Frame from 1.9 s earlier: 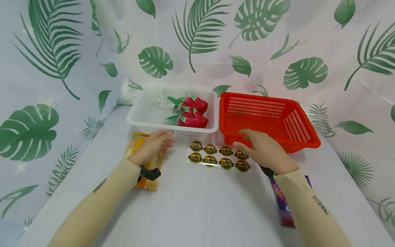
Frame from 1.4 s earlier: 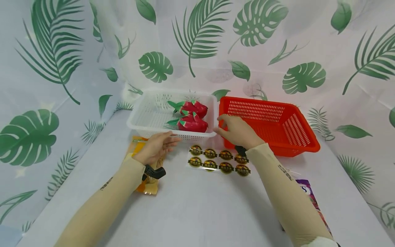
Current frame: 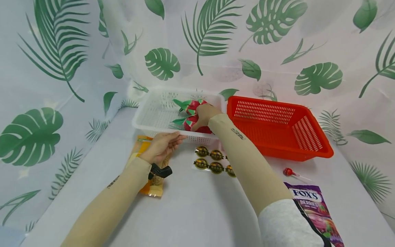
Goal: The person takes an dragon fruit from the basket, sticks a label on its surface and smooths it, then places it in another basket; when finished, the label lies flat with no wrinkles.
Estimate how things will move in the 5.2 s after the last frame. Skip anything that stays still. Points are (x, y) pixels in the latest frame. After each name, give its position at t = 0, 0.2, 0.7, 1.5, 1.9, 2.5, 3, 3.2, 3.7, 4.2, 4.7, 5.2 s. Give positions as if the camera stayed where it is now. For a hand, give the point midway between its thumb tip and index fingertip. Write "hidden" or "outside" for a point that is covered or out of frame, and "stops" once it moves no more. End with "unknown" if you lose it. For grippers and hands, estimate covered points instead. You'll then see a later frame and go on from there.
red dragon fruit with green tips: (195, 123) (195, 124) (196, 121) (205, 119) (209, 131) (215, 160) (222, 188) (226, 193) (234, 199) (232, 200) (235, 201) (235, 201)
left hand: (188, 134) (188, 134) (188, 134) (188, 134) (189, 134) (189, 134) (189, 134) (189, 134) (190, 134) (189, 133) (195, 136) (204, 149)
right hand: (201, 124) (201, 124) (202, 120) (211, 117) (217, 129) (225, 161) (233, 187) (237, 193) (245, 198) (241, 198) (248, 187) (245, 164)

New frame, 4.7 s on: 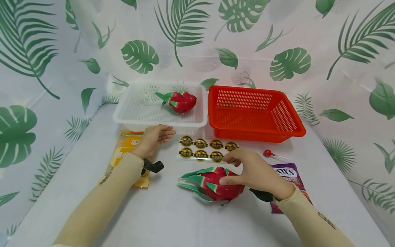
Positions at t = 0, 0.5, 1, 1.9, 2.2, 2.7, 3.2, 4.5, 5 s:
round gold and black label sticker: (186, 141) (186, 141) (186, 141) (188, 144) (188, 143) (193, 144) (209, 144) (237, 185) (234, 189)
left hand: (177, 127) (188, 139) (189, 143) (190, 145) (190, 145) (189, 142) (205, 139) (233, 188) (228, 190)
right hand: (227, 170) (225, 149) (210, 145) (200, 143) (200, 141) (205, 142) (225, 142) (249, 188) (246, 192)

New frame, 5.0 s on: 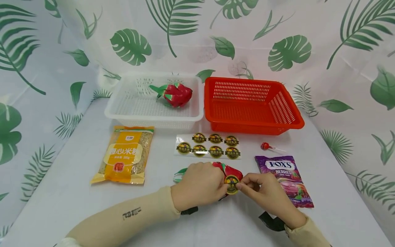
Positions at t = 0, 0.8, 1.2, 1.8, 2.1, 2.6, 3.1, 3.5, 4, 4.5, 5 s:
red dragon fruit with green tips: (223, 176) (223, 176) (223, 176) (223, 176) (223, 172) (221, 173) (219, 174) (219, 176) (219, 176) (217, 176) (215, 180)
right hand: (243, 187) (244, 186) (245, 189) (245, 179) (243, 183) (243, 177) (244, 180) (244, 183) stops

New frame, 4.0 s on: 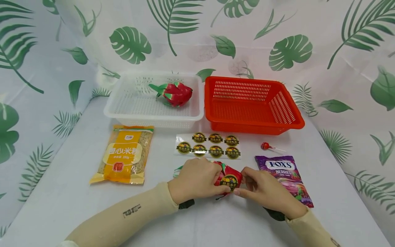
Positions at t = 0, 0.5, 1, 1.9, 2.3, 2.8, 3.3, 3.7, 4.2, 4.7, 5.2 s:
red dragon fruit with green tips: (222, 178) (221, 178) (222, 179) (221, 180) (220, 180) (220, 181) (222, 182) (227, 167) (237, 128) (245, 112) (247, 103)
round gold and black label sticker: (229, 183) (229, 183) (229, 183) (228, 184) (228, 185) (228, 184) (231, 187) (236, 172) (247, 131) (257, 113) (259, 105)
left hand: (227, 186) (224, 185) (223, 182) (225, 176) (224, 176) (225, 177) (227, 178) (233, 165) (242, 126) (253, 109) (256, 103)
right hand: (244, 187) (244, 186) (246, 186) (258, 143) (258, 129) (262, 124) stops

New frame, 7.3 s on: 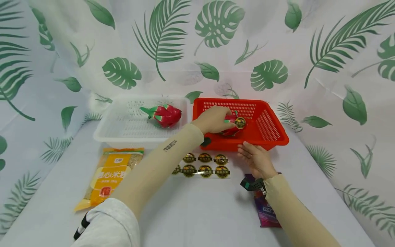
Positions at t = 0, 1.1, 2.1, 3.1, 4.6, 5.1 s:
left hand: (239, 122) (164, 158) (149, 140) stops
right hand: (250, 142) (241, 143) (193, 117) (171, 113) (171, 113) (176, 109)

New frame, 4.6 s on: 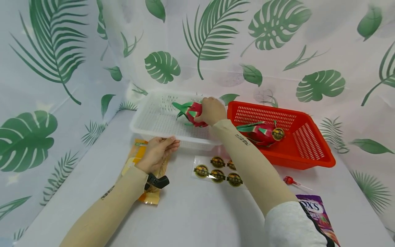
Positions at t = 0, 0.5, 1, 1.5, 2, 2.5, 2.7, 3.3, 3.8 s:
red dragon fruit with green tips: (197, 114) (205, 112) (215, 123) (226, 145) (234, 171) (236, 198) (238, 206) (240, 220) (239, 220)
right hand: (205, 114) (215, 111) (225, 120) (237, 141) (244, 167) (245, 192) (246, 199) (247, 214) (245, 214)

